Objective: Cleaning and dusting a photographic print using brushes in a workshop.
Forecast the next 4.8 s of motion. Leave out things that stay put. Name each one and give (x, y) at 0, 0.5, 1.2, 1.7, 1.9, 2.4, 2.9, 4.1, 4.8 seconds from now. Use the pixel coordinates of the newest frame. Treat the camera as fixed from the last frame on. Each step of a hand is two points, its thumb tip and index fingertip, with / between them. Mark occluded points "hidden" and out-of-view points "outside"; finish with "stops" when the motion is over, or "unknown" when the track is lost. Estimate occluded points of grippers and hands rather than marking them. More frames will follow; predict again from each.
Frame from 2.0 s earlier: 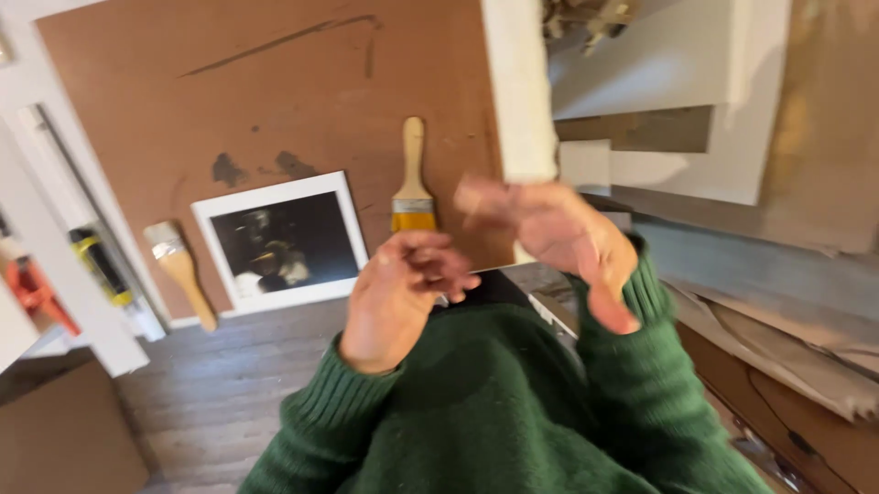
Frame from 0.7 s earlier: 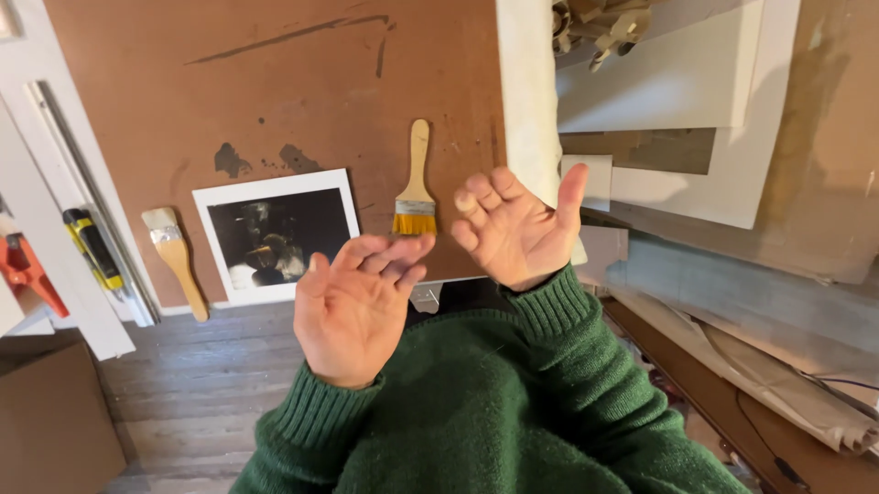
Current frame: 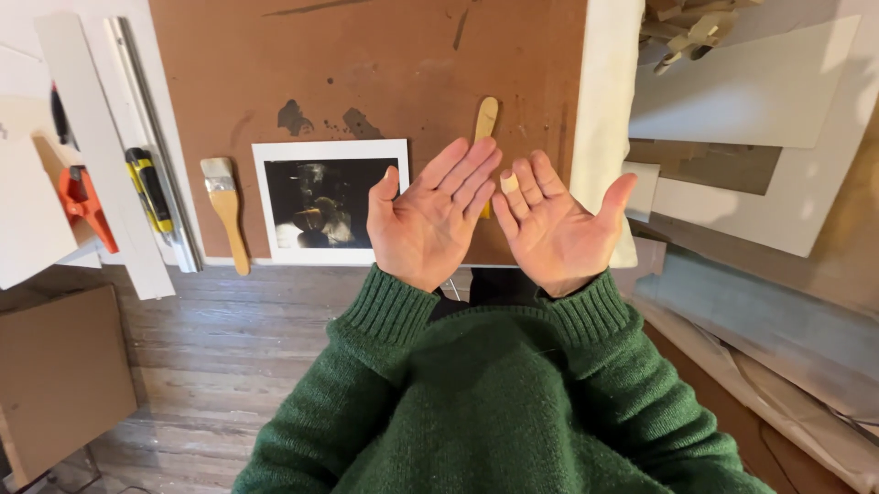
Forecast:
white-bristled wooden brush: (225, 211) (225, 211) (225, 211) (225, 211) (225, 211) (225, 211) (225, 211) (260, 280) (243, 156)
left hand: (387, 165)/(461, 137) (361, 168)/(429, 143) (461, 200)/(461, 143) (466, 210)/(461, 149) (422, 216)/(411, 189) (182, 250)/(157, 248) (194, 288)/(193, 292) (206, 262)/(212, 244) (283, 337)/(290, 330)
right hand: (632, 171)/(535, 157) (653, 169)/(537, 156) (492, 227)/(504, 150) (489, 221)/(502, 146) (482, 227)/(488, 208) (367, 291)/(379, 281) (244, 282)/(265, 284) (255, 283)/(257, 267) (211, 181)/(194, 163)

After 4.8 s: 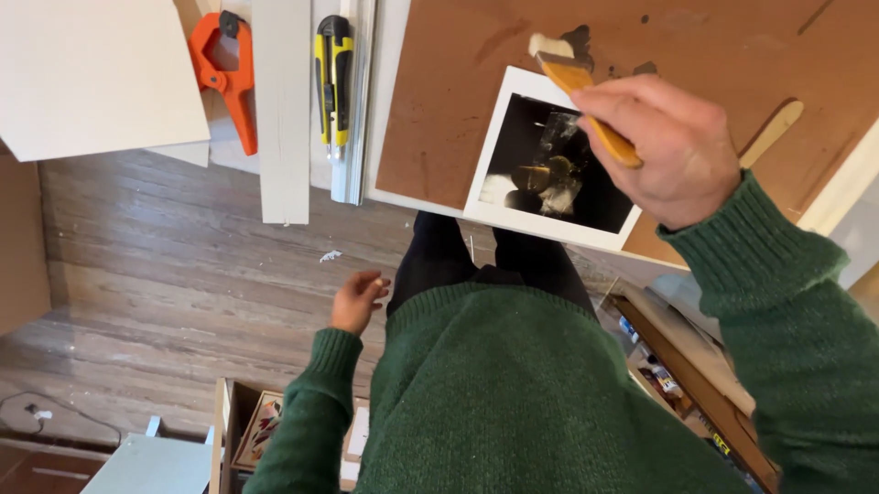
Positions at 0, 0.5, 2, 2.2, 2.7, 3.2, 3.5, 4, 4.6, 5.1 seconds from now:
white-bristled wooden brush: (582, 96) (501, 329) (522, 308) (540, 229) (561, 180) (705, 69) (627, 92) (580, 177) (744, 85) (677, 181)
left hand: (375, 281)/(376, 273) (377, 298)/(377, 294) (383, 284)/(383, 280) (384, 285)/(384, 282) (382, 289)/(383, 286) (384, 282)/(385, 279) (386, 281)/(387, 277) (386, 283)/(386, 279) (382, 280)/(382, 277) (395, 281)/(394, 276)
right hand: (583, 128)/(580, 99) (502, 341)/(494, 326) (536, 301)/(521, 289) (544, 252)/(534, 242) (597, 170)/(586, 159) (697, 106)/(686, 101) (619, 143)/(609, 128) (606, 185)/(594, 182) (727, 132)/(717, 122) (691, 203)/(685, 195)

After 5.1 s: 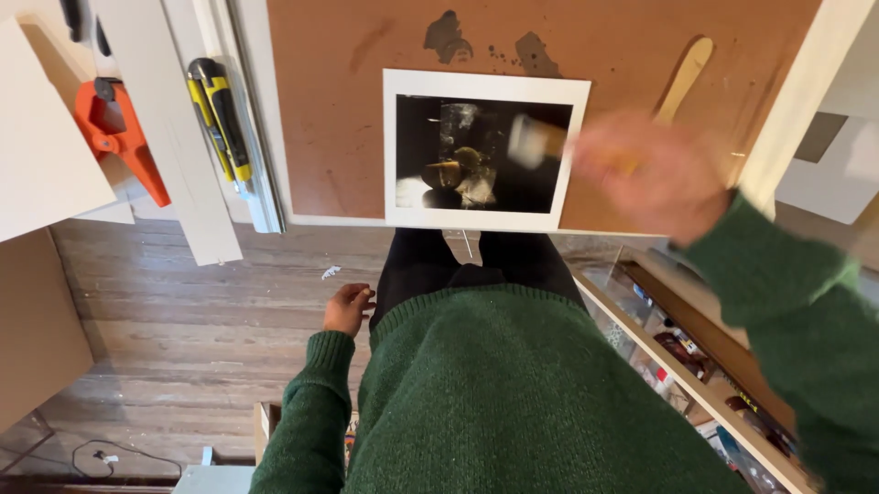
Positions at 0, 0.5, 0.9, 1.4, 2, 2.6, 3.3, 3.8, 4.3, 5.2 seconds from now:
white-bristled wooden brush: (574, 148) (645, 117) (661, 105) (523, 263) (537, 188) (547, 166) (564, 186) (537, 193) (623, 151) (590, 240)
left hand: (366, 292)/(367, 287) (375, 294)/(376, 290) (395, 291)/(394, 284) (396, 288)/(391, 285) (346, 270)/(342, 266) (315, 260)/(317, 257) stops
right hand: (584, 170)/(576, 163) (638, 153)/(631, 140) (656, 167)/(633, 163) (543, 267)/(530, 263) (543, 223)/(537, 214) (522, 214)/(524, 201) (623, 185)/(609, 177) (574, 184)/(572, 173) (567, 195)/(562, 184) (547, 266)/(550, 249)

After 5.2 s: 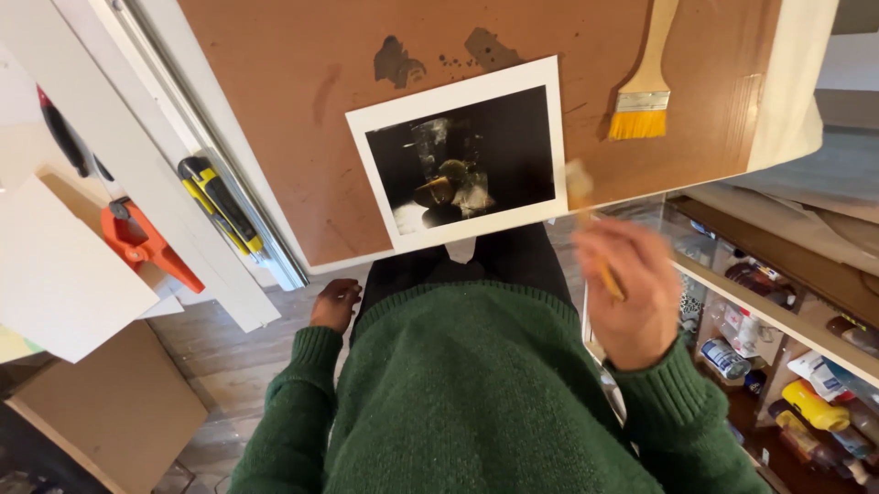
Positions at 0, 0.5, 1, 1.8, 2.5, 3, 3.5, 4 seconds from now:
dark photographic print with white border: (461, 156) (461, 156) (461, 166) (874, 156) (547, 173) (447, 150) stops
white-bristled wooden brush: (592, 233) (639, 238) (602, 221) outside (688, 234) (656, 199) (408, 224) (375, 292)
left hand: (354, 290)/(355, 285) (361, 284)/(367, 279) (361, 212)/(368, 197) (712, 220)/(734, 173) (433, 205)/(441, 180) (329, 255)/(329, 244) (378, 329)/(380, 327) (381, 321)/(383, 317)
right hand: (556, 270)/(553, 253) (626, 202)/(606, 201) (582, 171)/(569, 166) outside (676, 187)/(665, 174) (655, 152)/(636, 149) (418, 267)/(410, 258) (399, 293)/(375, 285)

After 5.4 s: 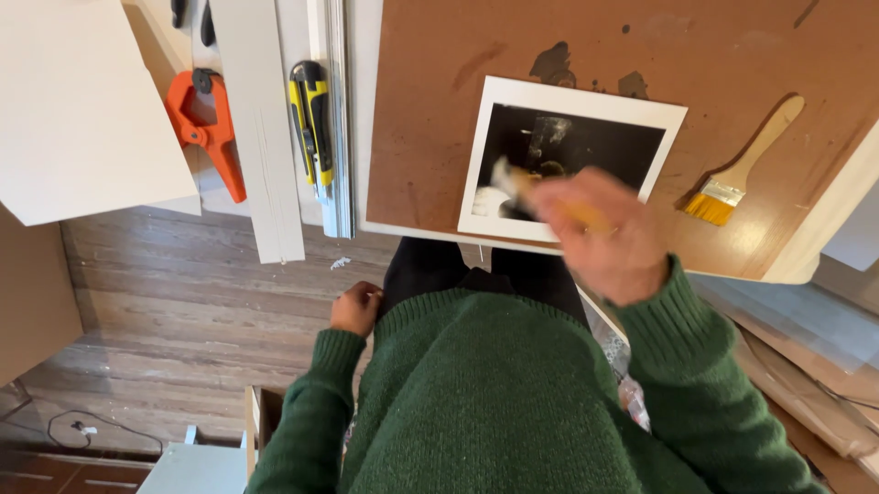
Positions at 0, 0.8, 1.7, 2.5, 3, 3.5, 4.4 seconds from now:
white-bristled wooden brush: (544, 195) (472, 313) (446, 324) (434, 317) (424, 317) stops
yellow-bristled wooden brush: (743, 165) (743, 165) (715, 201) (651, 285) (568, 196) (575, 193) (529, 173)
left hand: (378, 292)/(376, 289) (433, 301)/(416, 248) (453, 332)/(465, 321) (441, 324)/(454, 315) (433, 325)/(448, 312) stops
right hand: (540, 206)/(540, 195) (481, 313)/(467, 305) (709, 198)/(736, 199) (648, 277)/(647, 279) (572, 189)/(574, 187) (576, 184)/(575, 181) (520, 182)/(530, 170)

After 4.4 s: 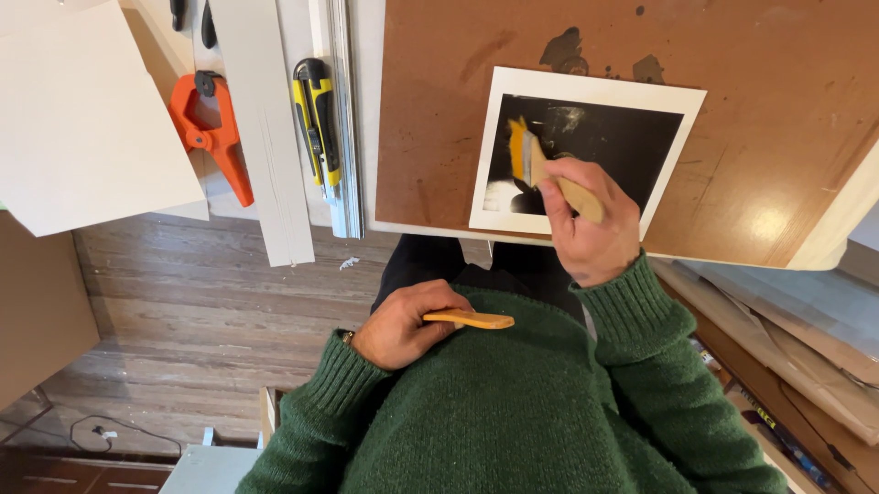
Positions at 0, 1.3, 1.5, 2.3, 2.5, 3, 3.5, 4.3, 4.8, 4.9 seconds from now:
white-bristled wooden brush: (445, 317) (445, 319) (445, 317) (446, 318) (446, 317) (449, 312) (464, 315) (467, 290) (508, 166) (532, 140)
yellow-bristled wooden brush: (551, 173) (542, 192) (542, 183) (549, 175) (552, 170) (540, 203) (465, 273) (291, 234) (307, 234) (318, 240)
left hand: (453, 327)/(467, 313) (454, 329)/(468, 315) (452, 328)/(468, 314) (455, 329)/(471, 312) (456, 328)/(471, 312) (457, 325)/(472, 306) (461, 329)/(469, 312) (347, 268)/(344, 254) (359, 271)/(355, 259) (365, 274)/(362, 263)
right hand: (541, 182)/(551, 169) (538, 188)/(544, 178) (536, 187)/(541, 177) (541, 181)/(547, 168) (544, 178)/(549, 167) (526, 224)/(518, 213) (503, 343)/(485, 306) (477, 298)/(475, 303) (509, 246)/(489, 232) (523, 200)/(509, 184)

